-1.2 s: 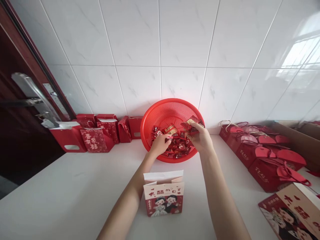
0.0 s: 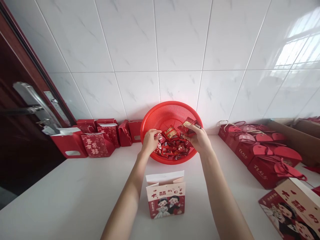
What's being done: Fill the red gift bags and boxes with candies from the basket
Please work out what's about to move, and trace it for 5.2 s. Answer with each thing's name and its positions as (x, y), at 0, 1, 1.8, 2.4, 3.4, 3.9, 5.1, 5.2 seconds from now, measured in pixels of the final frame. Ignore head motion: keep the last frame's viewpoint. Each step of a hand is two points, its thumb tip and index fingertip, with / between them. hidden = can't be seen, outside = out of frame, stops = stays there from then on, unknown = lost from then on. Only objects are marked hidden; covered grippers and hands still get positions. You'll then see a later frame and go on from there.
handful of red candy packets: (188, 127) (189, 127) (189, 126) (189, 127) (188, 126) (189, 127) (179, 157) (180, 157)
left hand: (155, 137)/(162, 132) (175, 157)/(179, 151) (176, 154)/(178, 153) (172, 157)/(177, 153) (168, 126)/(167, 126) (167, 138)/(170, 138) (164, 172)/(160, 177) (165, 181)/(167, 175)
right hand: (186, 125)/(186, 124) (186, 125)/(187, 124) (186, 125)/(187, 124) (186, 125)/(186, 124) (187, 123)/(186, 121) (190, 125)/(185, 118) (179, 167)/(179, 160) (179, 168)/(174, 158)

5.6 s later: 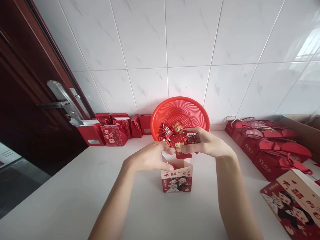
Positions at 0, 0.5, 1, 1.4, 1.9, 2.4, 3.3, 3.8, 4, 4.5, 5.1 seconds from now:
bride-and-groom cartoon gift box: (177, 176) (177, 176) (177, 175) (177, 174) (177, 174) (177, 175) (177, 176) (177, 175) (177, 172) (177, 169) (186, 184)
handful of red candy packets: (182, 144) (180, 152) (186, 137) (184, 136) (183, 144) (183, 148) (178, 154) hidden hidden hidden hidden
left hand: (172, 169)/(174, 157) (172, 169)/(175, 156) (172, 170)/(174, 154) (174, 170)/(175, 155) (173, 169)/(173, 155) (173, 169)/(174, 153) (173, 170)/(176, 156) (173, 170)/(174, 155) (175, 161)/(176, 156) (171, 156)/(174, 155) (186, 158)/(192, 157)
right hand: (181, 151)/(177, 146) (179, 155)/(174, 151) (174, 149)/(174, 143) (169, 141)/(177, 140) (174, 151)/(179, 150) (183, 155)/(181, 154) (180, 158)/(178, 155) (177, 150)/(178, 151) (181, 145)/(182, 146) (185, 144)/(185, 140) (201, 172)/(199, 170)

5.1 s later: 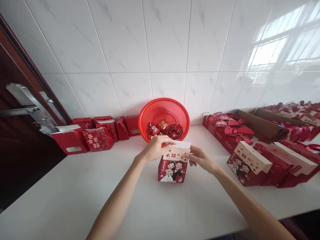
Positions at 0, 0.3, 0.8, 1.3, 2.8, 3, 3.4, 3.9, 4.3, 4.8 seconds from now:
bride-and-groom cartoon gift box: (174, 163) (181, 171) (180, 178) (182, 181) (181, 175) (181, 172) (181, 174) (180, 180) (181, 182) (181, 175)
left hand: (173, 145)/(177, 144) (172, 156)/(169, 143) (170, 162)/(169, 153) (170, 164)/(170, 160) (172, 162)/(172, 166) (172, 162)/(174, 163) (172, 162)/(174, 164) stops
right hand: (184, 153)/(183, 154) (186, 154)/(188, 160) (186, 159)/(185, 152) (189, 155)/(185, 158) (190, 158)/(189, 161) (191, 158)/(189, 160) (189, 160)/(187, 162) (187, 163)/(189, 171) (188, 162)/(193, 172) (190, 161)/(188, 166)

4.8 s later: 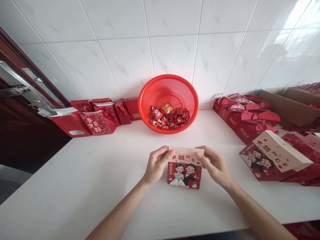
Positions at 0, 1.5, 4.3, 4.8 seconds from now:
bride-and-groom cartoon gift box: (185, 168) (262, 157) (248, 158) (248, 158)
red floral gift box with gold characters: (97, 123) (97, 123) (131, 140) (167, 158)
left hand: (175, 150)/(176, 157) (173, 152)/(174, 151) (124, 118)/(125, 122) (172, 141)/(171, 142)
right hand: (197, 152)/(194, 157) (280, 157)/(277, 166) (169, 168)/(169, 157) unknown

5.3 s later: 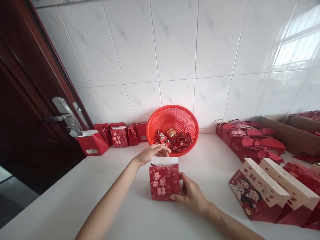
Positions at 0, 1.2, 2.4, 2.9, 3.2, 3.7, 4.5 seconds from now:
handful of small wrapped candies: hidden hidden (171, 136) (173, 136) (174, 136) (177, 140) (176, 140)
left hand: (165, 145)/(170, 154) (177, 144)/(179, 143) (171, 135)/(172, 134) (174, 137)/(174, 136) (175, 139)/(176, 136) (158, 136)/(163, 134) (160, 144)/(165, 138)

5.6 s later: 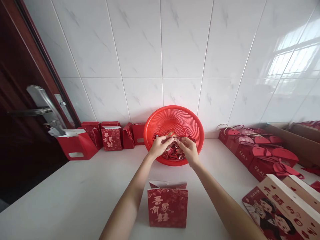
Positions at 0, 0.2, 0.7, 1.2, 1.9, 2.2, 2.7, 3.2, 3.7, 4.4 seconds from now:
red and pink wrapped candy: hidden hidden hidden hidden (167, 149) (170, 148) (171, 142) (159, 135) (156, 138) hidden
left hand: (174, 139)/(174, 142) (172, 134)/(172, 141) (174, 140)/(174, 133) (171, 138)/(171, 133) (161, 154)/(167, 149) (167, 144)/(168, 144) (172, 137)/(173, 140) (161, 137)/(159, 130) (161, 149)/(164, 150) (174, 142)/(173, 137)
right hand: (176, 140)/(179, 144) (177, 139)/(179, 142) (176, 139)/(176, 138) (175, 140)/(175, 143) (181, 138)/(182, 140) (180, 139)/(182, 141) (176, 144)/(180, 143) (178, 142)/(182, 142) stops

